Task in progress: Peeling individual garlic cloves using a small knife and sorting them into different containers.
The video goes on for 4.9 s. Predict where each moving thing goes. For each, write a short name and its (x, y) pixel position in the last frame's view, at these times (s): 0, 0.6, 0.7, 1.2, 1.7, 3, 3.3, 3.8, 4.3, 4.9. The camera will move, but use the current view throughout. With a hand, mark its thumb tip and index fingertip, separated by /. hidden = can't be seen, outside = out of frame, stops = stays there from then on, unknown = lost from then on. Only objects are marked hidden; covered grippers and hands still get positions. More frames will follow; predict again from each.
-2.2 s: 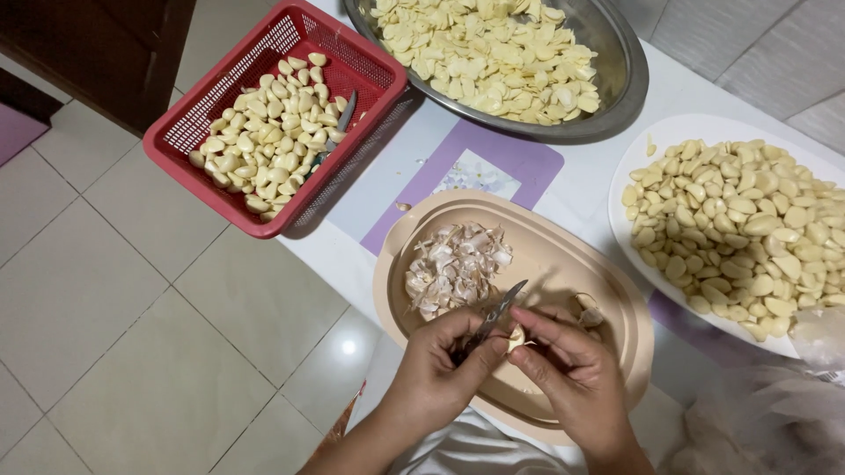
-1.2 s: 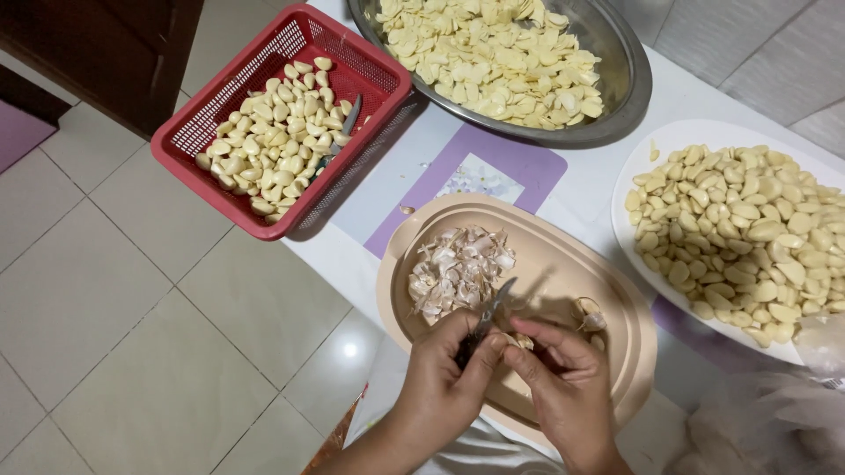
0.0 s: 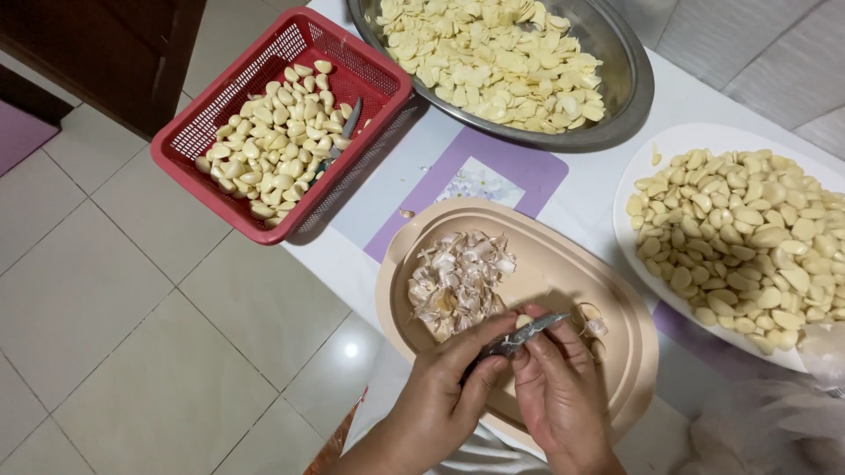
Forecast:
small knife with green handle: (502, 347) (500, 344) (499, 342) (483, 348) (470, 313) (482, 345) (499, 348) (514, 343) (521, 347) (541, 356)
garlic clove: (524, 323) (524, 327) (524, 329) (524, 326) (542, 315) hidden hidden hidden hidden hidden
garlic clove: hidden hidden hidden hidden hidden (517, 356) (519, 355) (532, 352) (539, 355) (559, 361)
left hand: (499, 366)/(512, 319) (497, 360)/(512, 327) (499, 362)/(514, 328) (479, 346)/(500, 316) (462, 335)/(474, 298) (500, 371)/(501, 323) (518, 372)/(520, 354) (522, 362)/(526, 345) (532, 359)/(534, 353) (528, 380)/(524, 359)
right hand: (531, 336)/(530, 310) (524, 344)/(531, 326) (524, 341)/(528, 323) (520, 336)/(527, 319) (560, 316)/(554, 293) (527, 357)/(517, 342) (528, 376)/(522, 348) (532, 377)/(535, 343) (545, 382)/(545, 345) (545, 381)/(543, 348)

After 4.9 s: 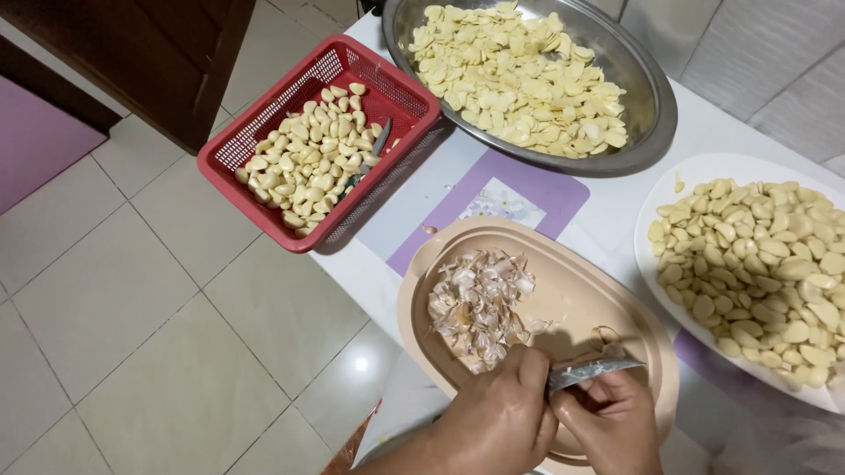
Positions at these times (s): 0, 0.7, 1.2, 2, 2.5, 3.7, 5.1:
small knife with green handle: (557, 377) (544, 356) (571, 385) (529, 374) (525, 370) (493, 350) (493, 353)
garlic clove: (576, 384) (606, 388) (586, 372) (555, 356) (549, 352) (543, 343) (547, 336)
left hand: (544, 401)/(541, 379) (536, 372)/(526, 355) (558, 402)/(580, 360) (528, 389)/(547, 344) (524, 388)/(545, 345) (498, 333)/(516, 312) (492, 347)/(507, 324)
right hand: (560, 404)/(560, 370) (588, 400)/(586, 365) (584, 384)/(622, 296) (552, 372)/(608, 308) (544, 371)/(617, 307) (542, 362)/(597, 301) (549, 355)/(590, 315)

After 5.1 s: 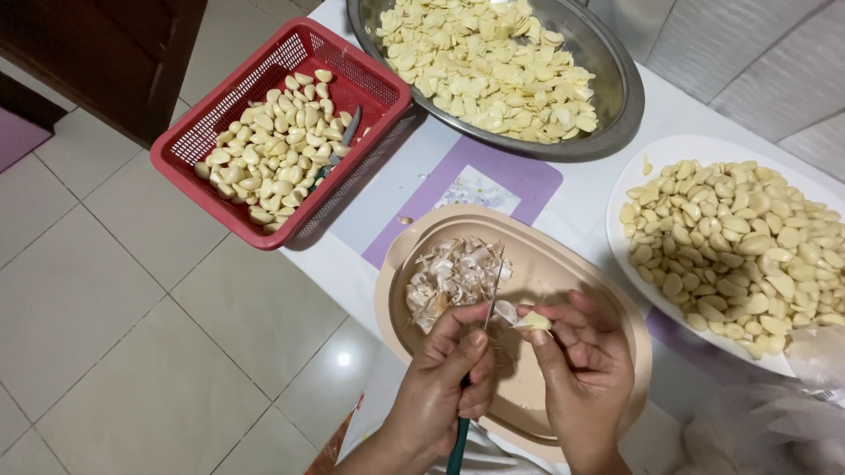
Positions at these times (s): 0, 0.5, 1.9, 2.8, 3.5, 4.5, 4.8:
small knife with green handle: (481, 340) (488, 346) (506, 349) (496, 347) (502, 352) (500, 347) (497, 345)
garlic clove: (533, 321) (537, 317) (527, 339) (534, 336) (530, 325) stops
left hand: (479, 335)/(494, 311) (495, 353)/(502, 314) (503, 369)/(529, 323) (493, 350)/(517, 315) (500, 372)/(517, 321) (493, 352)/(519, 310) (496, 357)/(515, 314)
right hand: (536, 339)/(574, 298) (536, 340)/(565, 312) (536, 355)/(538, 330) (535, 352)/(542, 318) (538, 338)/(540, 312) (537, 340)/(540, 319) (537, 341)/(540, 325)

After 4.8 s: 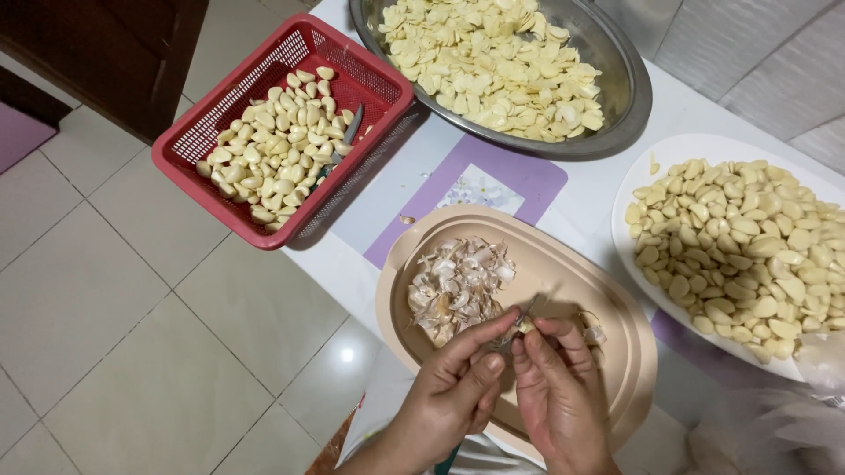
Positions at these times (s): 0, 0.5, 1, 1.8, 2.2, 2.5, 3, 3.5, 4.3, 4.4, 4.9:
small knife with green handle: (496, 347) (494, 350) (475, 328) (489, 354) (492, 359) (464, 336) (481, 329) (351, 236) (508, 359) (509, 359) (505, 353)
garlic clove: (526, 326) (523, 334) (529, 321) (522, 329) (528, 335) (551, 322) (558, 318) hidden hidden hidden hidden
garlic clove: hidden hidden hidden hidden hidden hidden (564, 381) (569, 382) (532, 327) (532, 328) (524, 329)
left hand: (495, 358)/(515, 316) (489, 358)/(511, 316) (474, 344)/(486, 302) (478, 363)/(504, 324) (479, 368)/(507, 330) (463, 345)/(483, 296) (505, 353)/(500, 288) (379, 246)/(369, 200) (498, 377)/(518, 327) (501, 380)/(519, 330) (491, 371)/(499, 316)
right hand: (537, 343)/(541, 326) (510, 351)/(521, 325) (542, 338)/(542, 310) (519, 343)/(519, 320) (521, 347)/(522, 319) (565, 331)/(553, 302) (565, 330)/(565, 308) (569, 398)/(572, 377) (545, 342)/(539, 309) (546, 340)/(536, 312) (534, 350)/(532, 312)

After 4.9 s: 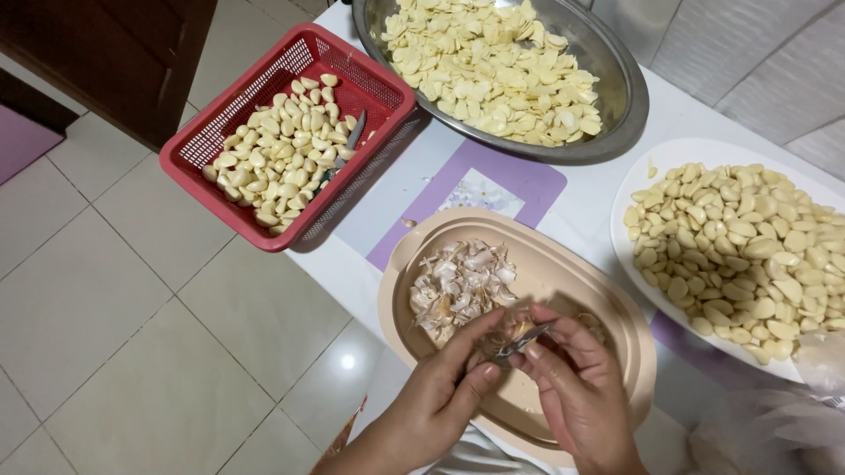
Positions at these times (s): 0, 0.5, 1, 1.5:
left hand: (490, 370)/(499, 316) (503, 385)/(525, 342) (505, 386)/(531, 341) (507, 375)/(528, 346)
right hand: (534, 350)/(532, 313) (531, 362)/(544, 329) (534, 361)/(536, 331) (533, 364)/(542, 343)

